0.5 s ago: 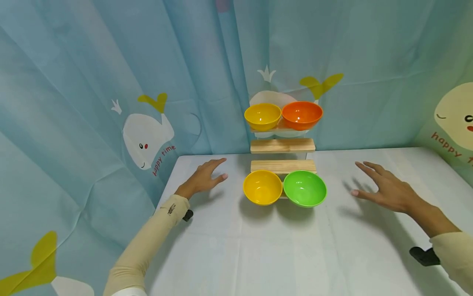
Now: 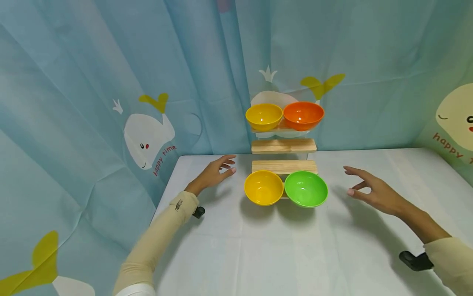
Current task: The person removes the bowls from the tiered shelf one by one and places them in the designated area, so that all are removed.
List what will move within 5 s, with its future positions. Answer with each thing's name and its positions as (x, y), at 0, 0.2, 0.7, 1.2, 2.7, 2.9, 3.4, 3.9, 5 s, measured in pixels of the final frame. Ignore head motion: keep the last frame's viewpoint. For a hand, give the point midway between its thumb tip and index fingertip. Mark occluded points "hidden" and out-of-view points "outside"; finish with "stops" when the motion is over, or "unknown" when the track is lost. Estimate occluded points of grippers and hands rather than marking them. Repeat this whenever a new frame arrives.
green bowl: (306, 189) (306, 189) (306, 189) (306, 189) (306, 190) (306, 190) (307, 191) (312, 189) (300, 205)
left hand: (246, 163) (250, 163) (260, 165) (264, 166) stops
right hand: (354, 180) (348, 181) (338, 188) (332, 192) (320, 190) (320, 190) (321, 191) (326, 189) (314, 203)

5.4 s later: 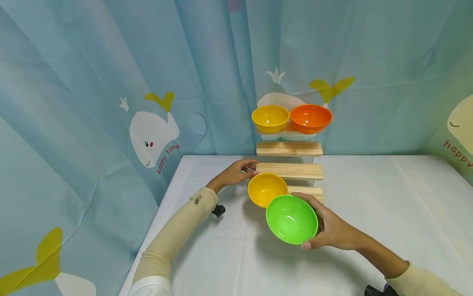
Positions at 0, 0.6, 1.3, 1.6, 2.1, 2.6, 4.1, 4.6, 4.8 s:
green bowl: (292, 220) (277, 231) (262, 241) (258, 240) (248, 243) (242, 242) (235, 240) stops
right hand: (307, 218) (292, 228) (276, 237) (272, 236) (262, 239) (255, 237) (251, 237) (261, 236) (265, 237)

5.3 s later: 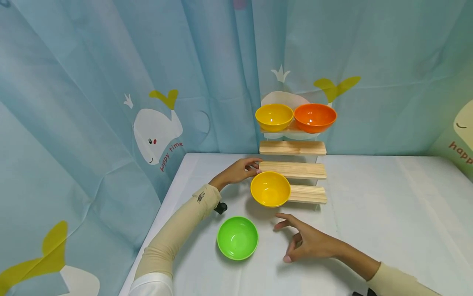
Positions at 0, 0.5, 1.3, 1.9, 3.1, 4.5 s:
yellow bowl: (271, 189) (271, 189) (271, 189) (271, 189) (269, 190) (278, 198)
right hand: (289, 235) (308, 216) (302, 193) (291, 189) (282, 189) (290, 198)

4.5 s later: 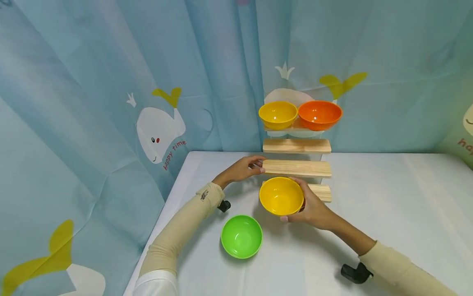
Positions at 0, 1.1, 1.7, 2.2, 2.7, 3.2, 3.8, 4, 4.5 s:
yellow bowl: (282, 197) (293, 208) (294, 219) (290, 230) (288, 237) (287, 240) stops
right hand: (294, 197) (307, 209) (308, 219) (305, 229) (302, 235) (303, 238) stops

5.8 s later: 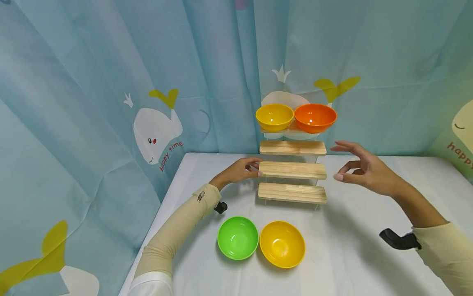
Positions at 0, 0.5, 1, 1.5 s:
right hand: (344, 160) (355, 124) (347, 112) (335, 111)

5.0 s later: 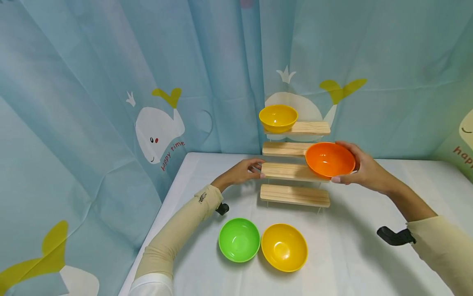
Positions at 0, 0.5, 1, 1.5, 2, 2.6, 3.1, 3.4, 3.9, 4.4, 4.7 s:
orange bowl: (330, 160) (329, 174) (332, 188) (336, 204) (340, 222) (337, 241) (336, 248) stops
right hand: (343, 160) (342, 174) (345, 188) (350, 205) (354, 222) (351, 238) (349, 245) (350, 247) (351, 249) (352, 247) (358, 240)

